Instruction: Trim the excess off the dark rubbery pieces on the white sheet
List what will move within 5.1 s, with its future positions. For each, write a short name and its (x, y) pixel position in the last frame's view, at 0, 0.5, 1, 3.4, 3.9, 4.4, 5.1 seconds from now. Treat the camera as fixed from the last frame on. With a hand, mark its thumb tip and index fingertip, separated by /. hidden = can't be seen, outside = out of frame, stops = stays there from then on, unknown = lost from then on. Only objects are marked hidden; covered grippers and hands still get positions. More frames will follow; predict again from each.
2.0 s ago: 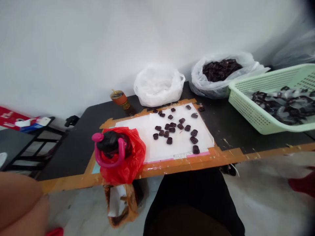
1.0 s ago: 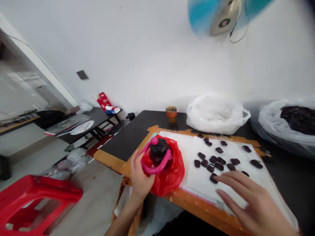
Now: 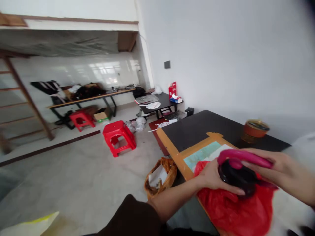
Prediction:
dark translucent water bottle: (238, 186) hidden hidden hidden hidden (261, 188) (229, 167)
black bottle lid with pink handle: (237, 169) (236, 168) (235, 168) hidden hidden hidden (237, 153)
red plastic bag: (236, 210) hidden hidden hidden hidden outside (228, 190)

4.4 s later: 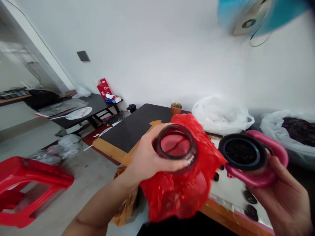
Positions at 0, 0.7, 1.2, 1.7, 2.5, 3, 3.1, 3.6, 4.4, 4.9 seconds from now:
dark translucent water bottle: (177, 149) (168, 145) (170, 148) (168, 146) (169, 146) (169, 146) (169, 146) (168, 146) (168, 146) (170, 143)
red plastic bag: (180, 184) (167, 163) (168, 166) (168, 163) (166, 161) stops
left hand: (190, 160)/(182, 128) (173, 148)/(169, 133) (169, 156)/(162, 134) (169, 157)/(165, 139) (159, 152)/(161, 139) (246, 160)/(238, 149) (249, 158)/(239, 148) (161, 129)/(160, 130) (157, 131)/(158, 129) (175, 143)/(169, 127)

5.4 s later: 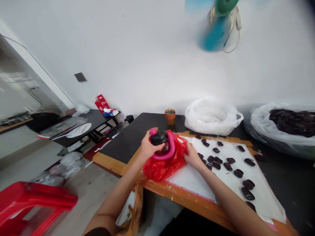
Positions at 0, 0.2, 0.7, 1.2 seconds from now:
dark translucent water bottle: (162, 146) (158, 133) (153, 135) (153, 138)
black bottle lid with pink handle: (158, 137) (150, 122) (150, 128) (148, 133)
red plastic bag: (165, 164) (165, 161) (177, 155) (166, 177)
left hand: (164, 143)/(157, 132) (156, 128)/(147, 119) (154, 132)/(146, 126) (153, 141)/(137, 127)
right hand: (185, 154)/(180, 140) (188, 154)/(181, 148) (183, 152)/(186, 140) (175, 176)/(172, 178)

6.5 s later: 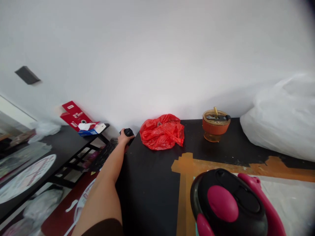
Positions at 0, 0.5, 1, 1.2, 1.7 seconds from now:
black travel tumbler: (128, 134) (121, 132) (87, 174) hidden hidden
left hand: (134, 136)/(124, 130) (125, 129)/(112, 123) (79, 175)/(61, 125) unknown

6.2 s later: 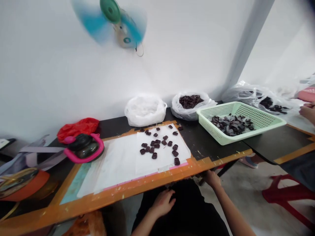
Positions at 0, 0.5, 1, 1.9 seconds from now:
smartphone: hidden (230, 188) (193, 200) (175, 166)
left hand: (176, 200)/(176, 194) (189, 200)/(188, 193) (180, 181)/(194, 188) (161, 153)/(185, 156)

